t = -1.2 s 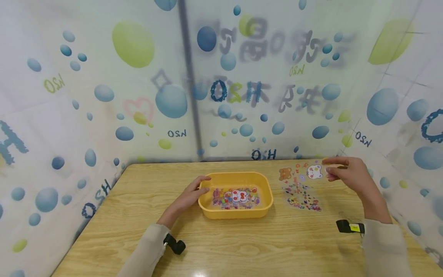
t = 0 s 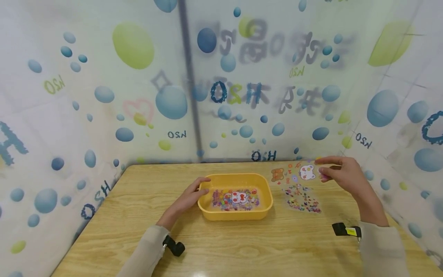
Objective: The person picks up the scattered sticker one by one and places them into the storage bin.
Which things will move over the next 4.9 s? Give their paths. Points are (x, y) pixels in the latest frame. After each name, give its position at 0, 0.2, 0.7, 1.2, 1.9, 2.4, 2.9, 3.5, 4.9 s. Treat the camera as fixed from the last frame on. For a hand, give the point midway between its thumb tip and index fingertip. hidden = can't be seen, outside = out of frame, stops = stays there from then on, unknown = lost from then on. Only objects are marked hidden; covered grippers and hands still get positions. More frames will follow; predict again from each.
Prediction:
clear sticker sheet with brown bear and white cat: (293, 174) (292, 174) (283, 174) (271, 175) (259, 178) (250, 182) (242, 186) (226, 184) (229, 196)
right hand: (315, 166) (313, 166) (303, 165) (290, 165) (275, 168) (264, 171) (252, 172) (234, 171) (243, 188)

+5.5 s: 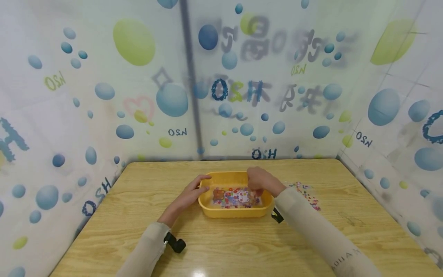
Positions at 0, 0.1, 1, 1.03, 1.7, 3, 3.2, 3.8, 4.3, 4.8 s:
clear sheet of tiny multicolored stickers: (308, 197) (308, 197) (308, 197) (308, 197) (308, 197) (308, 197) (308, 197) (308, 197) (308, 197) (299, 195)
right hand: (247, 186) (247, 187) (246, 191) (246, 191) (245, 191) (287, 180) (293, 183) (305, 187) (305, 191) (305, 192)

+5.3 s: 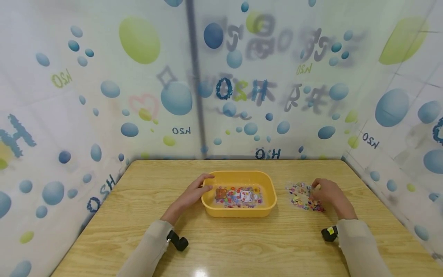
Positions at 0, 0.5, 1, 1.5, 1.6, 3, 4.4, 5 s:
clear sheet of tiny multicolored stickers: (305, 197) (305, 197) (304, 196) (306, 195) (306, 193) (304, 178) (283, 174) (261, 178)
right hand: (309, 192) (311, 193) (311, 193) (313, 187) (313, 186) (311, 172) (287, 165) (264, 171)

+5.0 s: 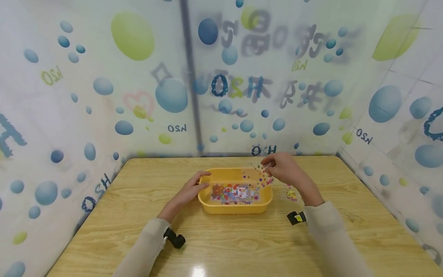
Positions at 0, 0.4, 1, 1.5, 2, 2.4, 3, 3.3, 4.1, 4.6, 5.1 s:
clear sheet of tiny multicolored stickers: (258, 175) (245, 180) (237, 185) (239, 187) (239, 191) stops
right hand: (260, 168) (247, 172) (235, 175) (238, 175) (243, 180) (242, 181) (243, 185) (243, 187) (243, 179) (253, 173) (280, 180)

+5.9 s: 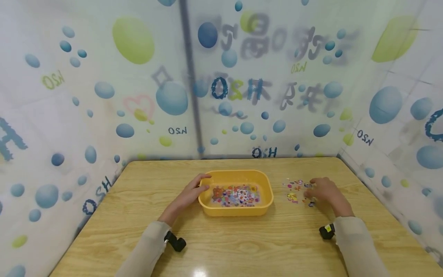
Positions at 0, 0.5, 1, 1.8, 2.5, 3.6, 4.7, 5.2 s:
clear sticker sheet with yellow and pink figures: (299, 192) (301, 192) (299, 191) (299, 187) (300, 179) (295, 168) (263, 169) (251, 178)
right hand: (305, 189) (305, 191) (306, 188) (306, 184) (307, 176) (302, 166) (269, 165) (255, 173)

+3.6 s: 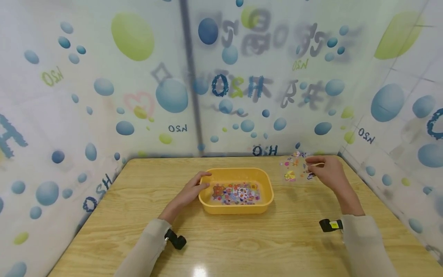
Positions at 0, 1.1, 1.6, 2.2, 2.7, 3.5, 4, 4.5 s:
clear sticker sheet with yellow and pink figures: (296, 167) (264, 168) (252, 176) (235, 183) (237, 188) (236, 192) stops
right hand: (303, 164) (270, 163) (255, 171) (234, 175) (237, 179) (242, 189) (242, 190) (253, 178)

